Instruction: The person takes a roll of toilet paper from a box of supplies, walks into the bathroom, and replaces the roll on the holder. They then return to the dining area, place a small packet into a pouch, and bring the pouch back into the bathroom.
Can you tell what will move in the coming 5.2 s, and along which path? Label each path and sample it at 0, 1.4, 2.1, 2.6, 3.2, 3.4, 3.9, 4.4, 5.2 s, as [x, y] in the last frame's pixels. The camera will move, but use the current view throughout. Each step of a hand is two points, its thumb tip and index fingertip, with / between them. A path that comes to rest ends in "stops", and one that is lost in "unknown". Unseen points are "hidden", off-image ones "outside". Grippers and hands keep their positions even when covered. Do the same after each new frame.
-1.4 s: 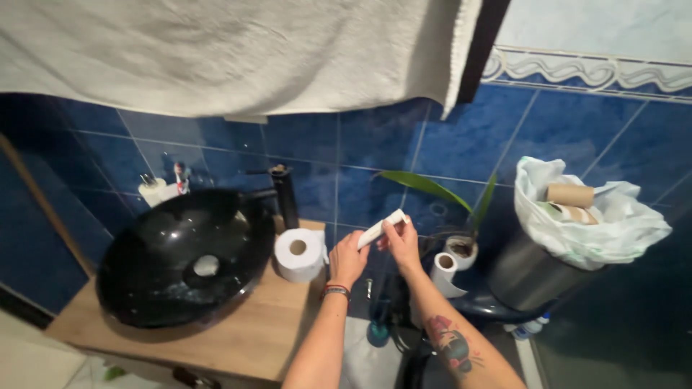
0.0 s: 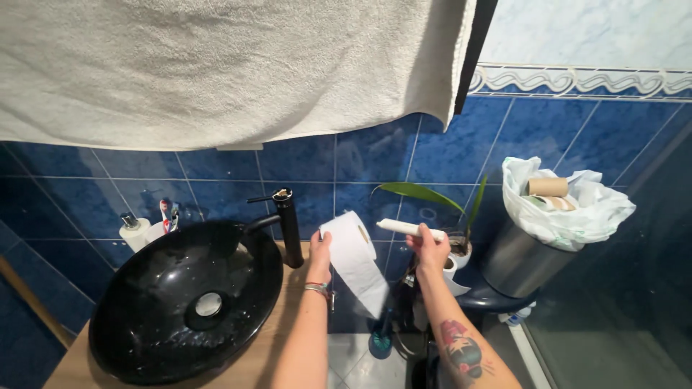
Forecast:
white toilet roll spindle: [410, 229] [380, 251] [389, 249] [390, 271] [375, 299] [370, 303] [362, 313] [360, 311] [356, 312]
full toilet paper roll: [348, 240] [378, 254] [392, 250] [391, 268] [375, 297] [369, 301] [362, 312] [359, 311] [356, 312]
left hand: [328, 232]/[327, 227] [354, 246]/[356, 245] [391, 252]/[356, 244] [388, 270]/[367, 266] [372, 297]/[357, 295] [366, 300]/[352, 298] [358, 310]/[347, 307] [357, 308]/[344, 307] [356, 312]/[334, 312]
right hand: [423, 224]/[426, 228] [399, 250]/[395, 249] [407, 251]/[401, 241] [404, 274]/[402, 269] [389, 302]/[385, 301] [383, 306]/[381, 306] [376, 316]/[374, 315] [372, 313]/[369, 311] [369, 313]/[372, 312]

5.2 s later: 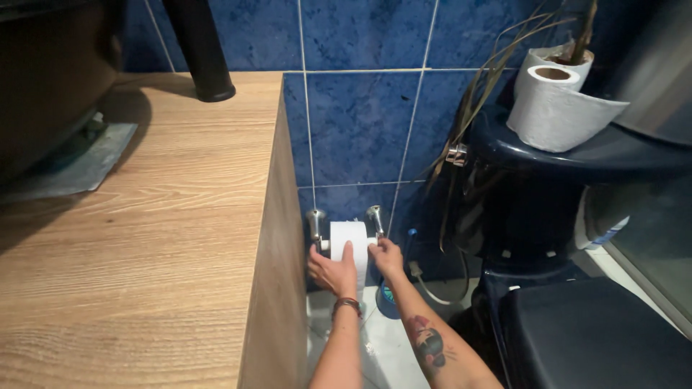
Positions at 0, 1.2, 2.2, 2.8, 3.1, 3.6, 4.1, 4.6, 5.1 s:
full toilet paper roll: [348, 242] [475, 201] stops
nearly used-up toilet paper roll: [547, 105] [547, 105] [436, 147] [399, 189] [407, 191] [540, 110] stops
left hand: [349, 243]/[313, 246] [543, 127]/[536, 113] [440, 219]/[411, 193] [412, 248]/[379, 226] [413, 253]/[379, 234] [438, 250]/[409, 222] [572, 97]/[538, 53] outside outside
right hand: [370, 245]/[375, 243] [580, 111]/[596, 88] [432, 182]/[430, 171] [390, 224]/[385, 217] [391, 236]/[384, 214] [431, 237]/[416, 198] [564, 48]/[544, 20] outside outside

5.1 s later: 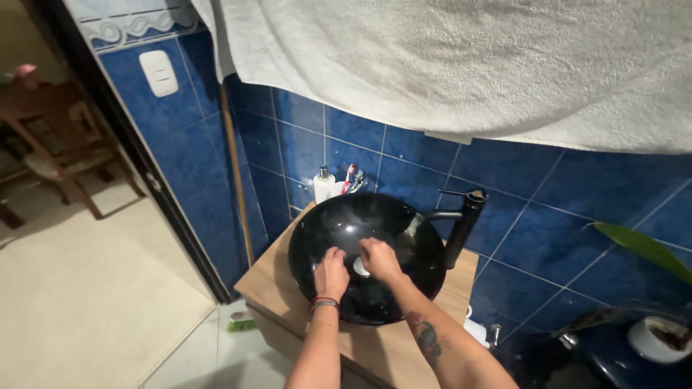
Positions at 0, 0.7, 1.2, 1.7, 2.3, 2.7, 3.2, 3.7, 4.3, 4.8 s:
white translucent sachet: hidden hidden hidden hidden hidden hidden [414, 307] [438, 305] [438, 298] [447, 303]
left hand: [342, 265]/[344, 253] [374, 273]/[374, 256] [418, 325]/[416, 306] [422, 344]/[413, 321] [421, 332]/[412, 319] [430, 327]/[409, 306] [425, 327]/[401, 306] [427, 318]/[414, 305] [431, 303]/[407, 290] [459, 306]/[449, 294]
right hand: [363, 251]/[360, 246] [402, 262]/[397, 257] [426, 319]/[418, 310] [409, 321]/[404, 294] [414, 300]/[426, 281] [424, 257]/[418, 245] [425, 298]/[425, 294] [453, 302]/[455, 299] [470, 301]/[459, 291] [467, 297]/[464, 295]

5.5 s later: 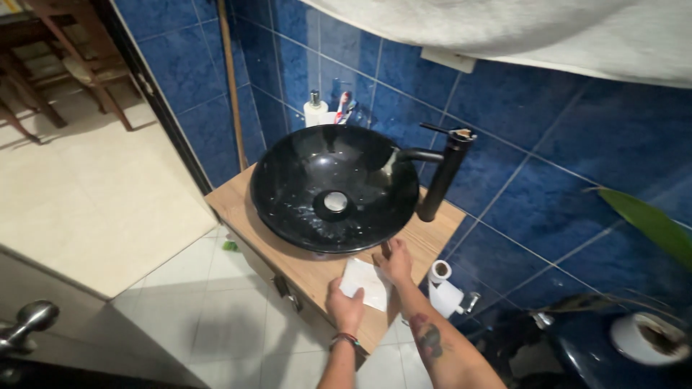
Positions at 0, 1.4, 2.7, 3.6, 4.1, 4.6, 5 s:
white translucent sachet: [365, 283] [368, 291] [424, 299] [433, 302] [437, 315] [436, 314] [430, 327]
small blue-green packet: hidden [415, 270] [464, 290] [441, 294] [438, 309] [434, 312] [428, 324]
left hand: [362, 290]/[344, 278] [356, 292]/[345, 276] [416, 301]/[411, 296] [413, 287]/[419, 281] [431, 279]/[432, 272] [405, 270]/[407, 261] [420, 294]/[421, 273]
right hand: [375, 254]/[385, 239] [426, 265]/[429, 262] [471, 289]/[473, 282] [468, 307]/[455, 291] [449, 297]/[453, 289] [448, 319]/[452, 282] [441, 318]/[441, 283]

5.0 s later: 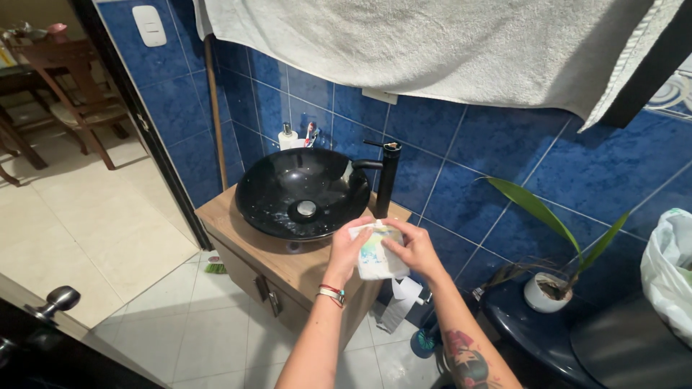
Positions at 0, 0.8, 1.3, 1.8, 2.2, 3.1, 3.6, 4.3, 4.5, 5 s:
white translucent sachet: [378, 252] [364, 263] [363, 269] [359, 264] [361, 254] [362, 272] [361, 280] [309, 246] [278, 241] [206, 215]
small blue-green packet: [377, 250] [364, 264] [363, 269] [358, 265] [359, 256] [362, 272] [360, 280] [309, 247] [278, 242] [206, 216]
small round lilac container: [294, 247] [294, 247] [294, 247] [294, 247] [294, 247] [312, 263] [326, 269] [282, 241] [246, 237] [175, 211]
left hand: [370, 230]/[371, 219] [360, 246]/[350, 232] [344, 278]/[333, 262] [349, 278]/[342, 265] [331, 272]/[325, 261] [323, 270]/[305, 260] [330, 275]/[323, 273] [291, 236]/[294, 235] [259, 231]/[262, 232] [181, 209]/[190, 207]
right hand: [384, 242]/[383, 220] [374, 246]/[374, 231] [378, 264]/[378, 253] [363, 271]/[369, 256] [349, 263]/[349, 252] [360, 278]/[370, 272] [363, 281]/[368, 275] [322, 243]/[321, 236] [290, 237]/[287, 231] [212, 215]/[213, 210]

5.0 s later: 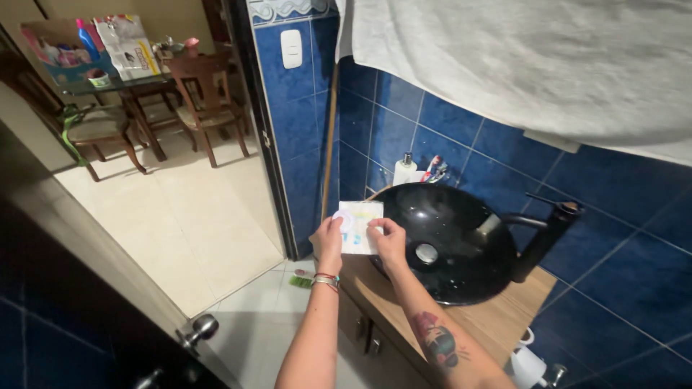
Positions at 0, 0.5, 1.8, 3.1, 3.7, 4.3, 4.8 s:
white translucent sachet: [360, 228] [351, 183] [321, 121] [190, 113] [181, 96] [176, 83] [173, 85]
small blue-green packet: [360, 229] [351, 184] [322, 121] [190, 114] [182, 97] [177, 83] [173, 86]
small round lilac container: [343, 221] [339, 172] [305, 103] [174, 98] [168, 85] [163, 71] [163, 76]
left hand: [339, 219]/[343, 218] [336, 174]/[338, 173] [310, 111]/[309, 110] [180, 104]/[181, 104] [171, 89]/[165, 89] [167, 75]/[162, 76] [167, 83]/[163, 86]
right hand: [369, 229]/[370, 224] [359, 184]/[362, 176] [333, 116]/[333, 114] [197, 104]/[197, 102] [186, 88]/[186, 86] [183, 76]/[184, 75] [189, 81]/[190, 82]

